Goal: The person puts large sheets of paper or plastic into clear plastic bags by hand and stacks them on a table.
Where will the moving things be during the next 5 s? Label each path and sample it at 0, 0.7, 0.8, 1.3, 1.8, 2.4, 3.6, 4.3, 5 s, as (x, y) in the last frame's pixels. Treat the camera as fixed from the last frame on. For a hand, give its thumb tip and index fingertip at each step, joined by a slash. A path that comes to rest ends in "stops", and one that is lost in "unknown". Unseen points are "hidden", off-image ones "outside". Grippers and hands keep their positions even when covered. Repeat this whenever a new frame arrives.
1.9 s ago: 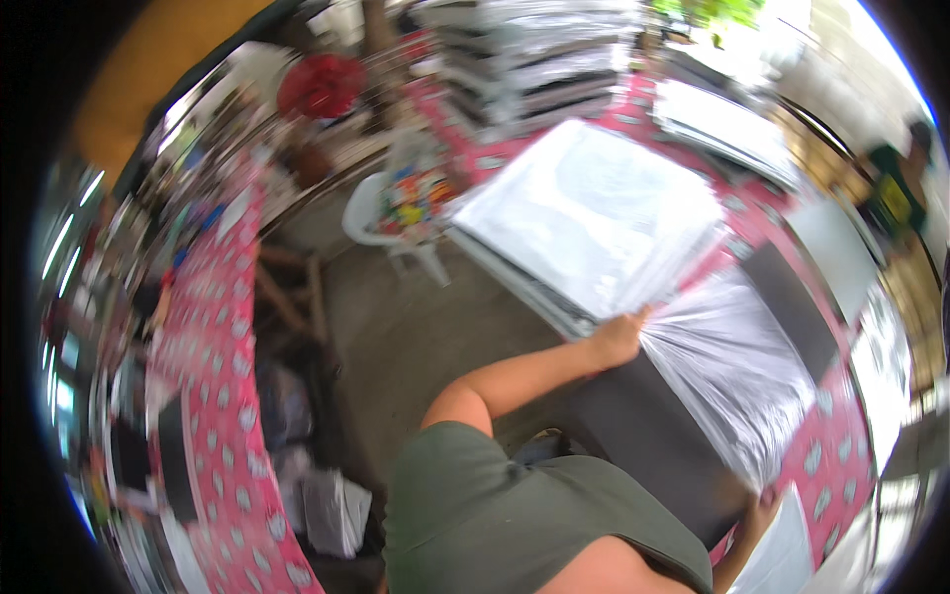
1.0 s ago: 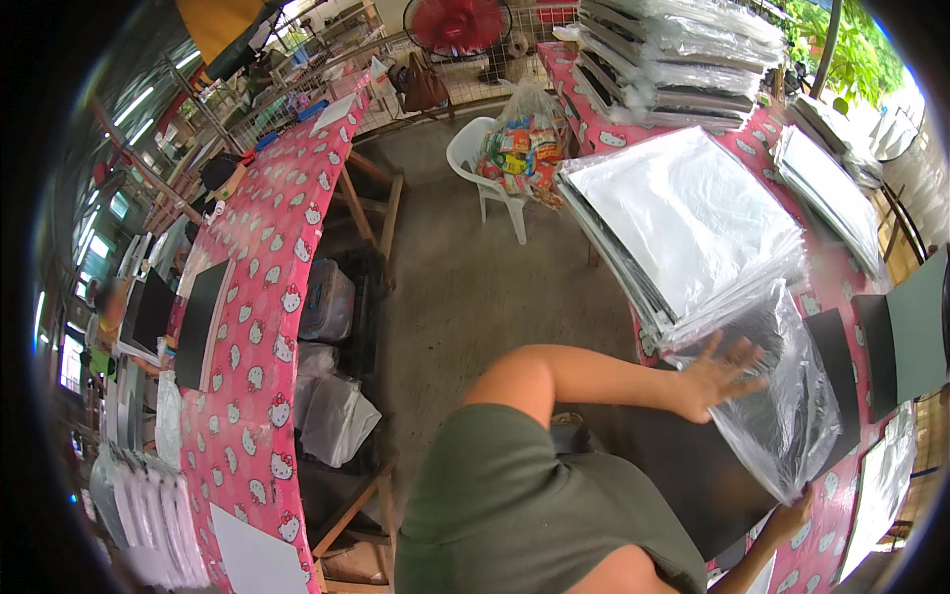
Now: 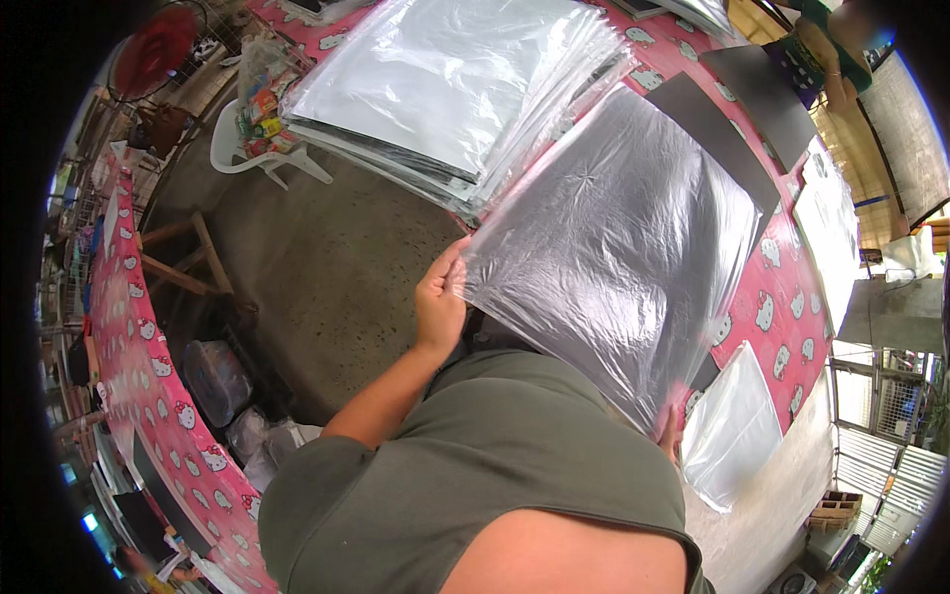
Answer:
black and white sheet: (609, 252) (478, 15) (448, 15) (433, 58) (464, 41) stops
clear plastic bag: (609, 252) (476, 14) (446, 15) (431, 57) (468, 40) stops
clear plastic bag: hidden hidden hidden hidden hidden hidden hidden (787, 327) (821, 153)
pack of clear plastic bags: (730, 428) (730, 428) (730, 428) (730, 428) (730, 428) (730, 428) (822, 467) (791, 449) (772, 372)
left hand: (462, 262)/(464, 240) (324, 29)/(330, 17) (312, 25)/(309, 13) (326, 88)/(317, 83) (348, 108)/(329, 88) (693, 331)/(701, 320) (825, 367)/(817, 372) (835, 279)/(827, 282) unknown
right hand: (656, 425)/(671, 409) (561, 189)/(564, 173) (533, 156)/(537, 138) (488, 176)/(494, 147) (720, 447)/(727, 448) (715, 422)/(728, 430) (818, 420)/(826, 412) (758, 470)/(768, 457) (753, 397)/(757, 394)

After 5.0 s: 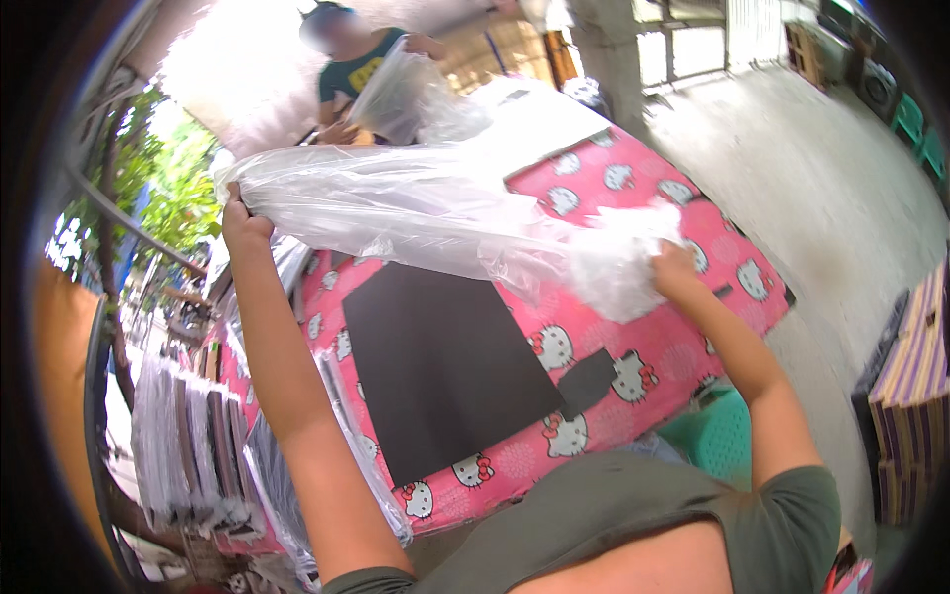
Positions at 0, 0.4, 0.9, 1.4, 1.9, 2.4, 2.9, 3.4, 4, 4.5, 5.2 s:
clear plastic bag: (378, 200) (314, 233) (393, 253) (379, 254) (346, 368) (344, 447) (349, 536) (423, 541) (424, 535) (443, 515) (400, 483)
pack of clear plastic bags: (623, 260) (631, 253) (578, 296) stops
left hand: (234, 173)/(251, 167) (189, 197)/(211, 183) (286, 206)/(312, 208) (254, 319)/(270, 313) (200, 390)/(208, 381) (306, 442)/(315, 425) (313, 532)/(322, 536) (319, 545)/(343, 532) (339, 551)/(340, 534) (351, 516)/(358, 495) (289, 507)/(299, 476)
right hand: (660, 272)/(658, 264) (654, 266)/(653, 238) (463, 144)/(449, 131) (729, 171)/(728, 158) (757, 64)/(753, 54) (547, 423)/(507, 345) (338, 508)/(325, 508) (490, 538)/(469, 523) (526, 516)/(520, 497) (552, 497)/(538, 486) (569, 447)/(558, 433)

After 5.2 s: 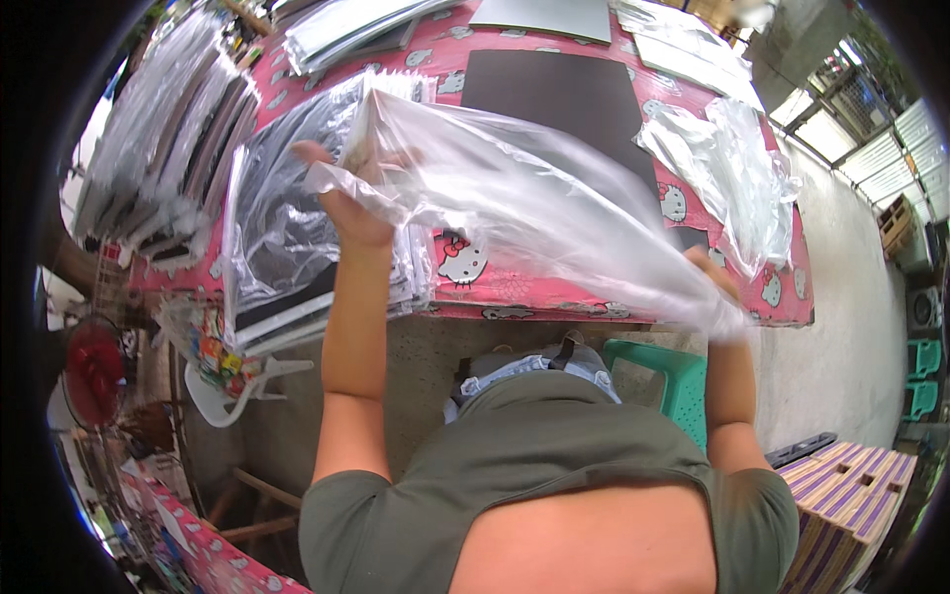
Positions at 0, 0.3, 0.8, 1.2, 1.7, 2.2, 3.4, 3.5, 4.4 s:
black and white sheet: (557, 119) (557, 119) (539, 141) (548, 219) (579, 32) (593, 23) (553, 229) (556, 226) (585, 230)
clear plastic bag: (534, 208) (546, 218) (560, 238) (546, 338) outside outside (547, 201) (546, 176) (581, 219)
left hand: (347, 169)/(400, 134) (418, 194)/(444, 198) (473, 215)/(465, 222) (448, 313)/(444, 316) outside (424, 83)/(417, 80) (511, 249)/(526, 195) (501, 203)/(521, 162) (448, 312)/(429, 285)
right hand: (683, 276)/(676, 261) (708, 239)/(703, 235) (665, 230)/(676, 229) (691, 324)/(690, 312) (872, 104)/(853, 84) (710, 112)/(707, 109) (662, 274)/(677, 235) (668, 251)/(681, 227) (725, 342)/(721, 302)

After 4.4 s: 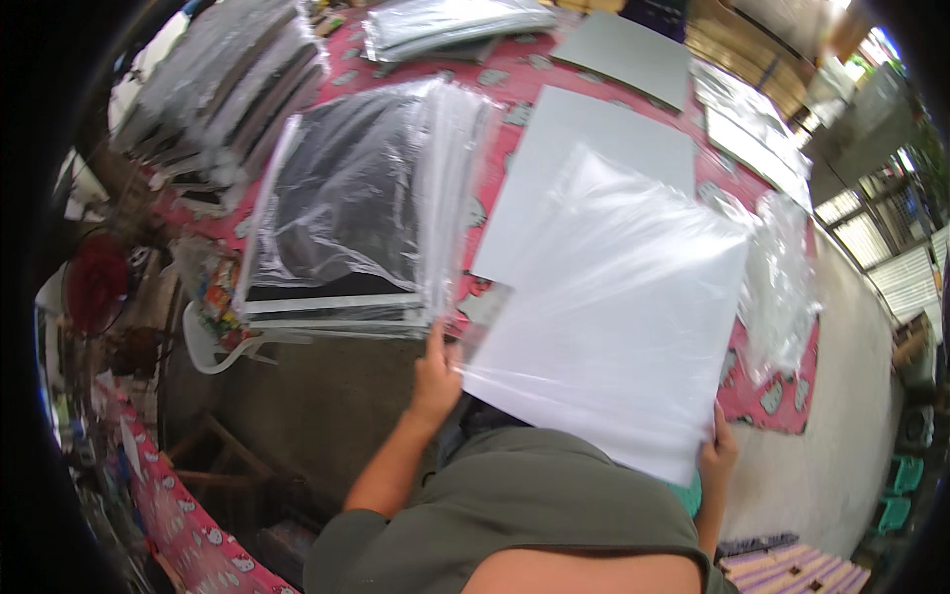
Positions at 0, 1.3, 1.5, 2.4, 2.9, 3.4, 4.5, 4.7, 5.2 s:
black and white sheet: (612, 312) (343, 208) (342, 206) (350, 204) stops
clear plastic bag: (612, 304) (343, 208) (342, 206) (350, 204) stops
clear plastic bag: hidden hidden hidden (802, 304) (770, 336) (749, 349) (528, 440) (492, 483) (406, 523)
left hand: (458, 346)/(447, 316) (245, 283)/(241, 280) (256, 295)/(249, 291) (693, 333)/(700, 288) (765, 283)/(767, 296) (589, 228)/(606, 251) (464, 424)/(472, 404) (436, 471)/(440, 462) (275, 499)/(303, 491)
right hand: (711, 440)/(719, 403) (414, 290)/(421, 255) (416, 310)/(416, 263) (768, 359)/(777, 354) (789, 316)/(793, 311) (822, 374)/(813, 376) (564, 415)/(570, 406) (495, 453)/(499, 448) (504, 537)/(492, 518)

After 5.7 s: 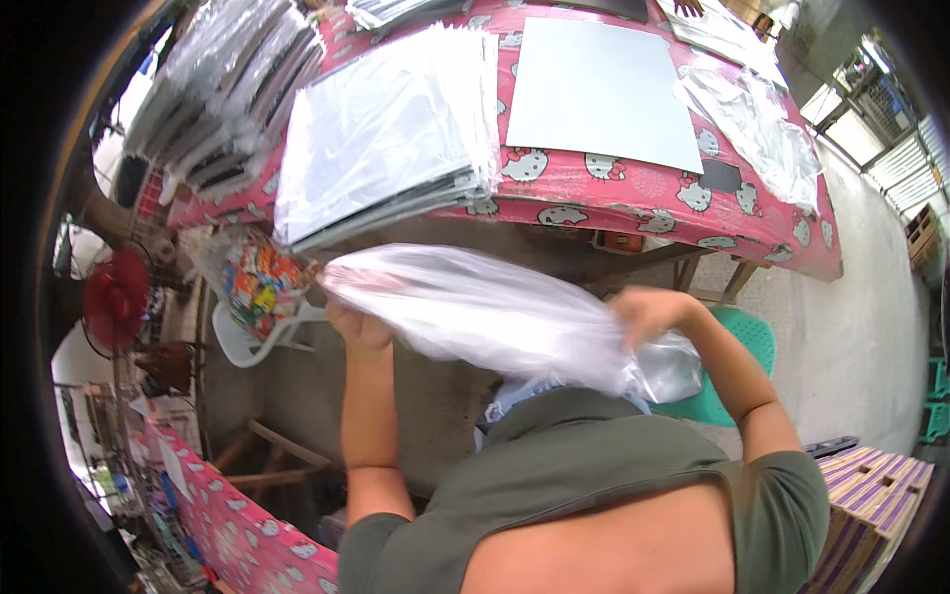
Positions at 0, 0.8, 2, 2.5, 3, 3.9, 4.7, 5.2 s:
black and white sheet: (598, 92) (598, 92) (597, 94) (613, 181) (613, 165) (593, 14) (598, 174) (603, 215)
clear plastic bag: (490, 315) (505, 286) (588, 165) (601, 294) (609, 241) outside (599, 54) (607, 142)
left hand: (384, 286)/(393, 267) (359, 269)/(389, 257) (505, 143)/(501, 151) (478, 271)/(474, 268) (422, 182)/(431, 170) outside (512, 90)/(477, 54) (473, 168)/(464, 140)
right hand: (624, 344)/(620, 331) (641, 283)/(621, 275) (679, 171)/(685, 172) (705, 296)/(700, 279) (770, 243)/(771, 217) outside (709, 103)/(705, 95) (719, 203)/(718, 172)

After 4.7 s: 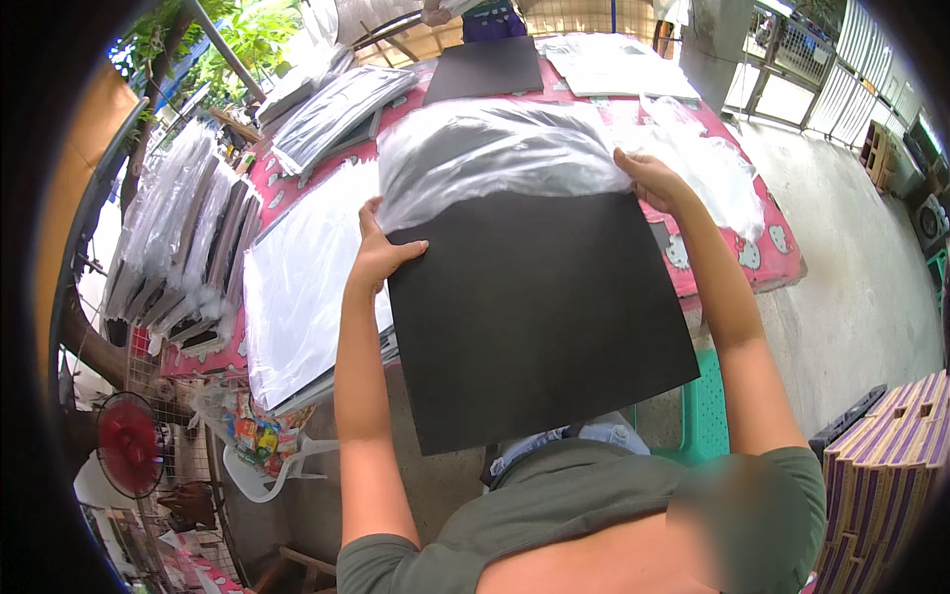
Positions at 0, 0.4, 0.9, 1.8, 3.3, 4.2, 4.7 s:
black and white sheet: (527, 282) (541, 323) (537, 327) (522, 343) (330, 278) stops
clear plastic bag: (497, 156) (527, 248) (538, 321) (525, 340) (334, 268) stops
clear plastic bag: hidden hidden hidden hidden (707, 165) (641, 193) (640, 215)
left hand: (413, 239)/(375, 206) (403, 319)/(388, 294) (400, 451)/(376, 421) (409, 448)/(403, 431) (258, 357)/(233, 362) (642, 127)/(628, 112) (643, 133)/(639, 131)
right hand: (613, 176)/(611, 163) (652, 272)/(644, 240) (702, 412)/(691, 388) (662, 457)/(656, 428) (714, 213)/(738, 193) (714, 133)/(700, 117) (705, 145)/(706, 142)

